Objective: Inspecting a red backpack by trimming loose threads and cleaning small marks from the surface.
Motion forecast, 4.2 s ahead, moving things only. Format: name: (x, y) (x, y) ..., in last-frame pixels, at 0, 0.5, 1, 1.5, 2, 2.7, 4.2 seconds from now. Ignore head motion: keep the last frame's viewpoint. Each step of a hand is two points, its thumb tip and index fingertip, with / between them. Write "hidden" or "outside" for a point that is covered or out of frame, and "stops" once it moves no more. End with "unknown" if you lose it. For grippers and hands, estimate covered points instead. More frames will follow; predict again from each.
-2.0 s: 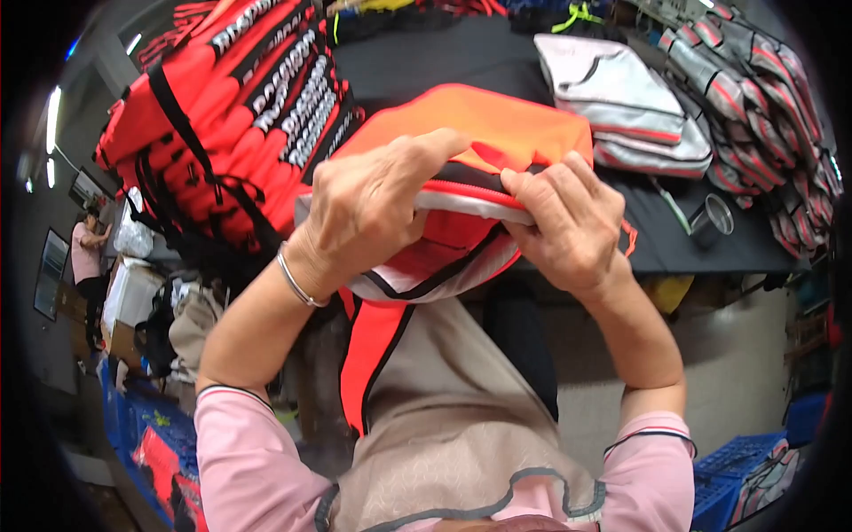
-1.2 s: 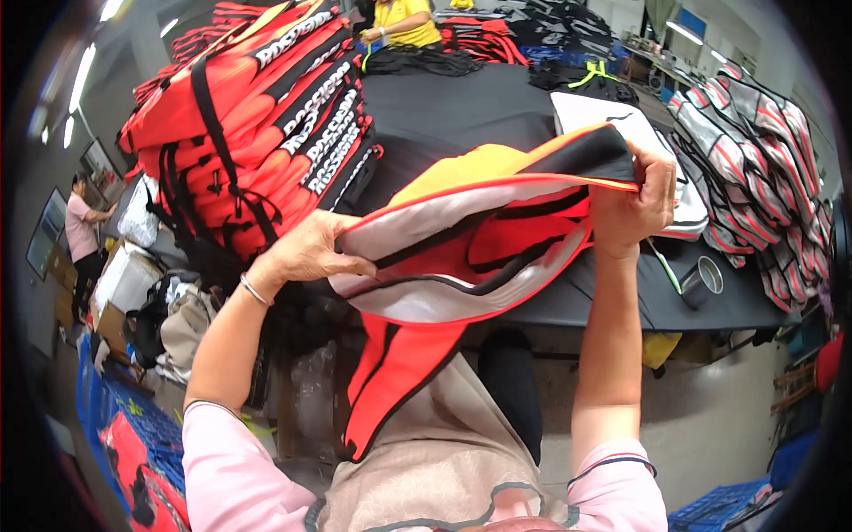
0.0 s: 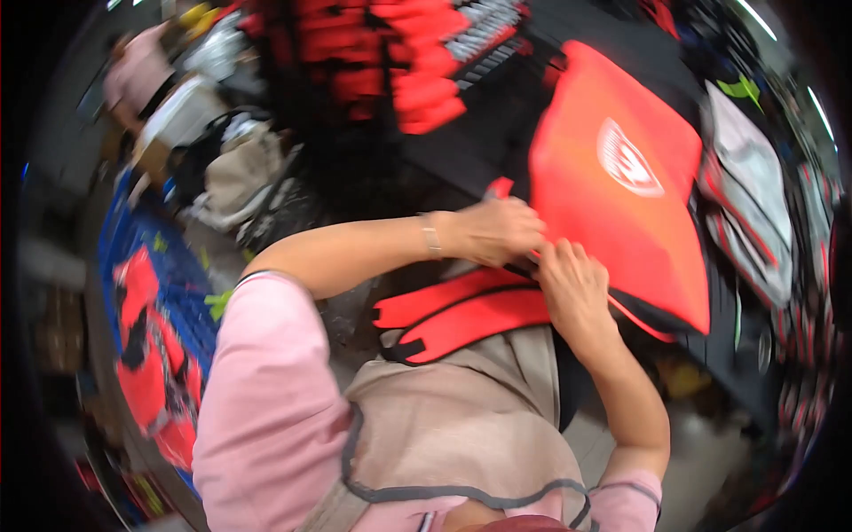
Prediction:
red backpack: (606, 206) (601, 201) (746, 270) (742, 269) (694, 225) (678, 205) (565, 268)
left hand: (516, 253)/(526, 248) (583, 226)/(583, 223) unknown
right hand: (554, 274)/(553, 265) (625, 264)/(632, 242) unknown

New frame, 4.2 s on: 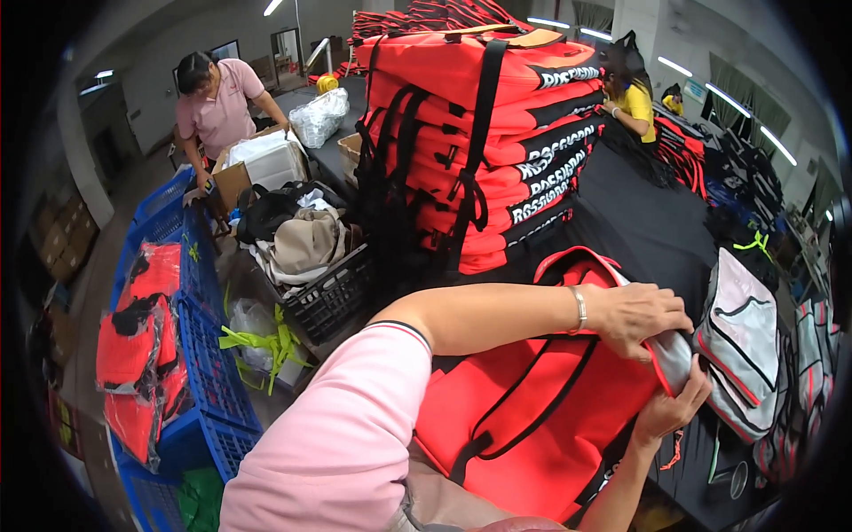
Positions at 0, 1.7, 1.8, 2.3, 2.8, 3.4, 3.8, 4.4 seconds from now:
red backpack: (552, 399) (551, 396) (538, 391) (582, 401) (596, 380) (600, 377) (590, 378) (587, 393)
left hand: (644, 360)/(687, 329) (662, 407)/(657, 385) (603, 434)/(580, 410) (609, 396)/(588, 409) (588, 314)/(626, 295) (623, 271)/(623, 253) (607, 311)/(606, 320) (611, 318)/(619, 344)
right hand: (676, 367)/(696, 353) (668, 400)/(676, 383) (607, 446)/(620, 438) (623, 402)/(612, 430) (677, 404)/(665, 413) (640, 299)/(652, 278) (631, 328)/(632, 316) (649, 334)/(636, 357)

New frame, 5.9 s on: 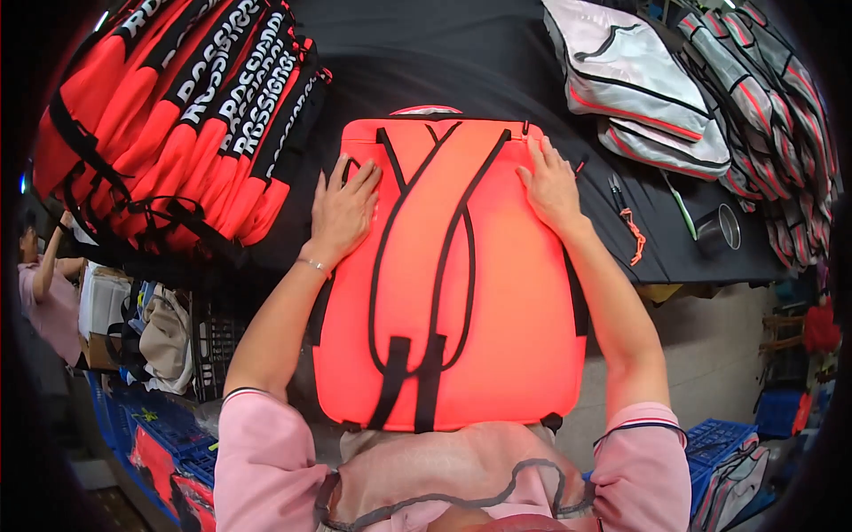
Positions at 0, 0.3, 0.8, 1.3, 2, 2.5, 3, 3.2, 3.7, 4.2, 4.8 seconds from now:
red backpack: (450, 273) (454, 266) (449, 267) (454, 279) (450, 297) (447, 292) (449, 292) (448, 288) (449, 269) stops
thread snips with orange cord: (618, 196) (618, 196) (618, 196) (602, 173) (573, 137) (539, 149) (539, 153) (538, 147) (489, 147) (479, 150) (481, 149)
left hand: (374, 195)/(376, 172) (396, 160)/(384, 146) (410, 102)/(390, 102) (391, 107)/(375, 104) (521, 229)/(514, 191) (463, 170)/(454, 155) (459, 166)/(446, 162) (466, 155)/(457, 170) (453, 148)/(459, 157) stops
right hand: (520, 166)/(535, 135) (487, 145)/(476, 124) (477, 110)/(491, 115) (606, 166)/(609, 163) (552, 138)/(568, 126) (526, 151)/(539, 141) (526, 154)/(539, 143) (523, 145)/(546, 119) (487, 155)/(500, 141) (483, 158)/(492, 145) (485, 158)/(494, 146)

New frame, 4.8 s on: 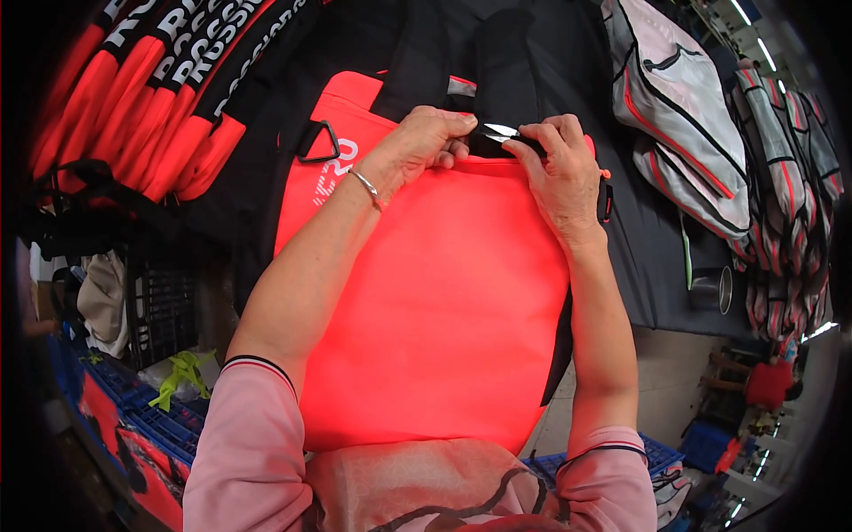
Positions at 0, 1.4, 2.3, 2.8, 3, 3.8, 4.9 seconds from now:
thread snips with orange cord: (514, 136) (564, 123) (565, 146) (556, 154) (546, 159) (579, 119) (541, 156)
left hand: (473, 116)/(476, 133) (498, 233)/(499, 201) (518, 166)/(509, 161) (503, 160)/(496, 159) (502, 158)/(494, 159) (511, 214)/(510, 204) (504, 152)/(500, 152)
right hand: (512, 145)/(529, 134) (541, 128)/(558, 131) (549, 149)/(563, 126) (557, 161)/(571, 148) (551, 166)/(558, 148) (563, 120)/(585, 109) (545, 159)/(554, 146)

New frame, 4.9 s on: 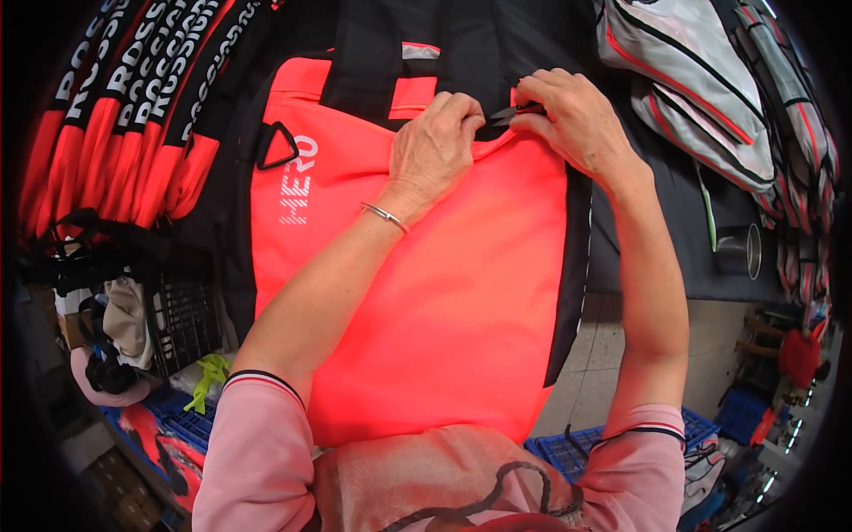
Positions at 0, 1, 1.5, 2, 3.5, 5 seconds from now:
thread snips with orange cord: (515, 113) (506, 79) (510, 78) (513, 81) (483, 117) (486, 118)
left hand: (473, 116)/(469, 117) (435, 104)/(416, 102) (455, 121)/(443, 116) (424, 117)/(416, 107) (448, 117)/(443, 113) (365, 120)/(368, 109)
right hand: (518, 116)/(527, 100) (484, 75)/(503, 70) (488, 70)/(505, 71) (490, 74)/(508, 66) (482, 122)/(505, 115) (476, 125)/(497, 92)

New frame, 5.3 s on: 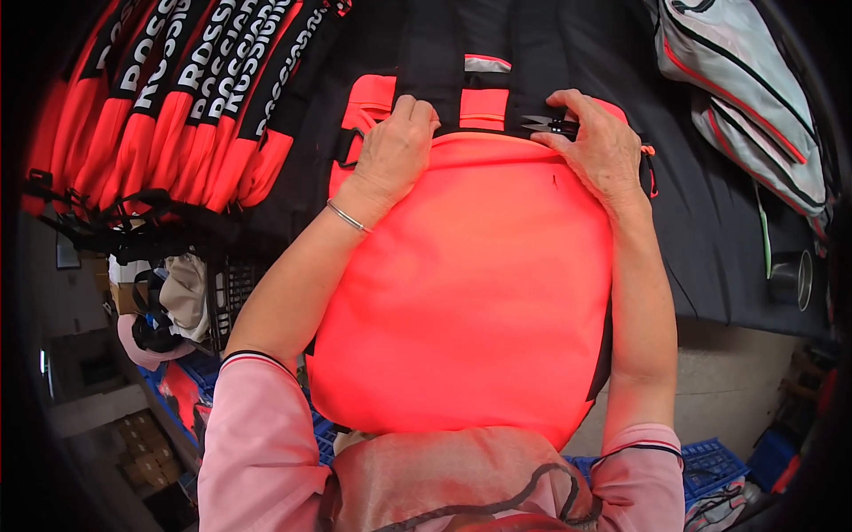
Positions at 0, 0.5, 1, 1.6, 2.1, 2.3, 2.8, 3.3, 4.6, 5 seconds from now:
thread snips with orange cord: (551, 125) (494, 68) (475, 111) (476, 110) (476, 133) (472, 130) (471, 132) (472, 131) (475, 122) (481, 99)
left hand: (433, 124)/(427, 121) (429, 129)/(423, 115) (432, 127)/(424, 126) (438, 173)/(430, 169) (395, 123)/(395, 116) (398, 121)/(398, 119) (403, 130)/(406, 117) (387, 120)/(388, 117) (375, 117)/(373, 103) (400, 130)/(397, 123)
right hand: (542, 133)/(560, 105) (483, 77)/(500, 52) (469, 119)/(489, 101) (467, 127)/(483, 101) (466, 150)/(476, 122) (464, 147)/(476, 119) (466, 150)/(477, 121) (465, 147)/(474, 120) (469, 132)/(478, 112) (462, 112)/(476, 101)

